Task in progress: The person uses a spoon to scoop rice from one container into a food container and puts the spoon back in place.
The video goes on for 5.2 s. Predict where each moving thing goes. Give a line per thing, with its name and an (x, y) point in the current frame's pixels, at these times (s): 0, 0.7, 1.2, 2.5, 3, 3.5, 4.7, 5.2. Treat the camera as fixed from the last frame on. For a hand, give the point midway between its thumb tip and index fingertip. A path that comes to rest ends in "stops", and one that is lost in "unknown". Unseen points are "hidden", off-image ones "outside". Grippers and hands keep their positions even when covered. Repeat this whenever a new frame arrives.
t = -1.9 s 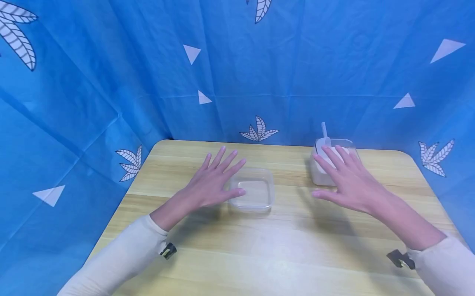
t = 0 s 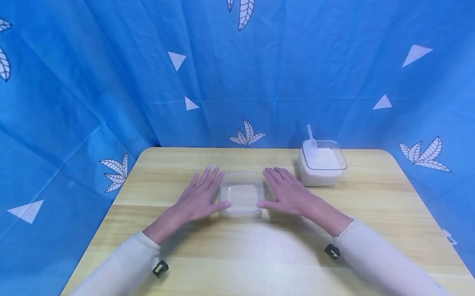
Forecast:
shallow clear food container: (242, 194) (242, 194) (241, 193) (248, 195) (257, 196) (261, 198) (267, 199) (267, 200)
left hand: (223, 187) (223, 187) (225, 188) (226, 193) (233, 195) (238, 195) (243, 195) (244, 194)
right hand: (258, 187) (253, 188) (251, 187) (265, 191) (274, 192) (279, 194) (285, 197) (282, 192)

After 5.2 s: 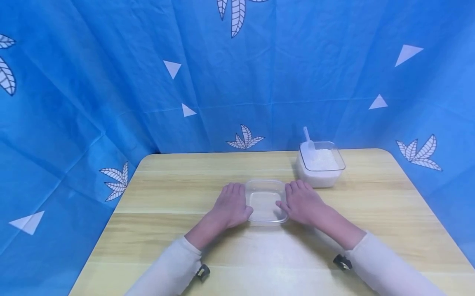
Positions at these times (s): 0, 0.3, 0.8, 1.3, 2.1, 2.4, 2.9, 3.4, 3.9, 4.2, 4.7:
translucent plastic scoop: (308, 147) (308, 147) (308, 147) (308, 147) (308, 147) (297, 154) (299, 153) (304, 153) (312, 156) (314, 158) (315, 158)
right hand: (281, 195) (283, 193) (288, 185) (297, 169) (305, 145) (302, 139) (305, 139) (313, 137) (323, 140) (327, 143) (332, 146)

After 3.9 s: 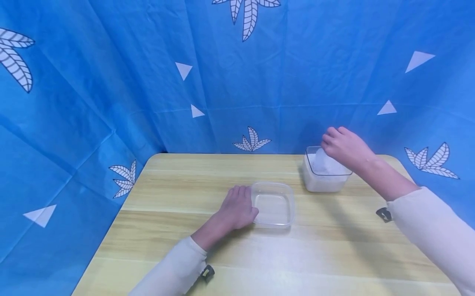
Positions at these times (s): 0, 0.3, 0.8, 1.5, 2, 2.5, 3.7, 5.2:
translucent plastic scoop: (323, 158) (325, 160) (326, 160) (324, 161) (326, 161) (330, 163) (332, 164) (315, 175)
right hand: (330, 144) (335, 147) (340, 150) (337, 148) (344, 152) (347, 158) (353, 164) (332, 173)

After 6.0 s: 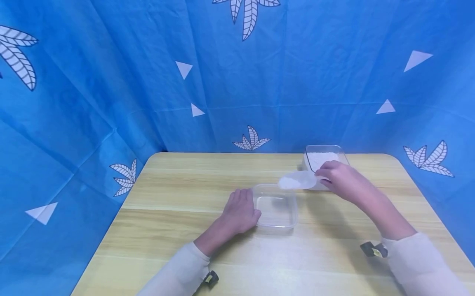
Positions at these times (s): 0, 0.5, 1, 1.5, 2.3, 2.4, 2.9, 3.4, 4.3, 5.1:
translucent plastic scoop: (299, 180) (293, 186) (287, 192) (284, 193) (282, 194) (282, 194) (281, 193) (282, 192) (291, 187) (311, 170)
right hand: (316, 180) (308, 183) (302, 187) (300, 186) (300, 183) (300, 183) (297, 181) (297, 179) (305, 175) (335, 165)

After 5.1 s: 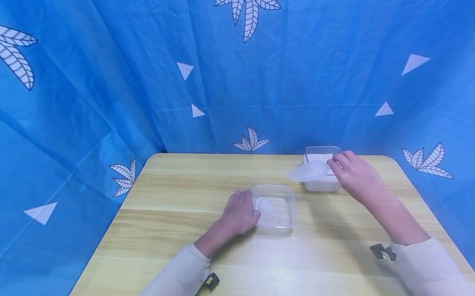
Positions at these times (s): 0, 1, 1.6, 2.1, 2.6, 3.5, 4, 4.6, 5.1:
translucent plastic scoop: (310, 171) (334, 163) (335, 164) (329, 165) (329, 165) (332, 165) (331, 166) (330, 163) (328, 166)
right hand: (334, 166) (360, 159) (355, 160) (346, 163) (346, 165) (352, 172) (352, 172) (353, 172) (348, 174)

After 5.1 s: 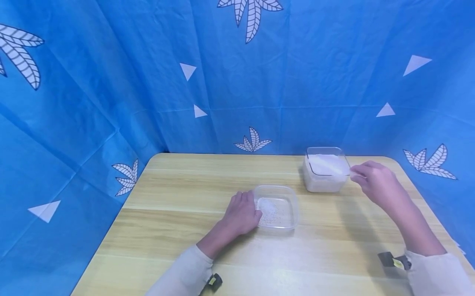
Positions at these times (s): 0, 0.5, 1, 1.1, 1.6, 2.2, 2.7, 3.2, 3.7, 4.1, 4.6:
translucent plastic scoop: (330, 167) (321, 175) (311, 185) (309, 188) (308, 193) (310, 193) (309, 192) (308, 191) (307, 191) (313, 184) (326, 173)
right hand: (350, 175) (342, 182) (330, 190) (328, 191) (328, 195) (329, 193) (327, 192) (329, 190) (329, 190) (335, 188) (350, 177)

